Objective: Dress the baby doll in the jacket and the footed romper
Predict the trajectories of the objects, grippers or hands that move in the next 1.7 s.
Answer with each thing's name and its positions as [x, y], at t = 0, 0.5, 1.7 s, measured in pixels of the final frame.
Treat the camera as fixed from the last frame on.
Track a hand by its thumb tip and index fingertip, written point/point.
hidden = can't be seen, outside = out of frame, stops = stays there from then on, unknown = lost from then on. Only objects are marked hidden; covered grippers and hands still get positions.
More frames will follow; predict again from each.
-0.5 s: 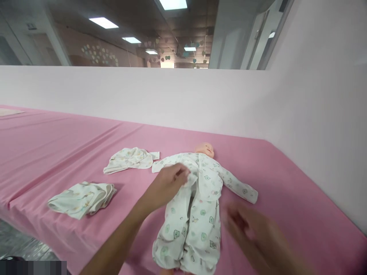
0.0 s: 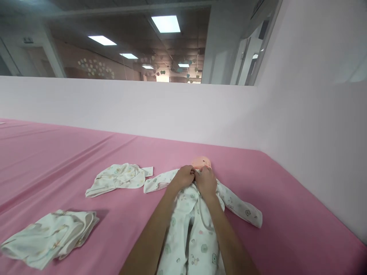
left hand: [190, 174]/[196, 176] [197, 172]/[200, 173] [198, 172]/[199, 173]

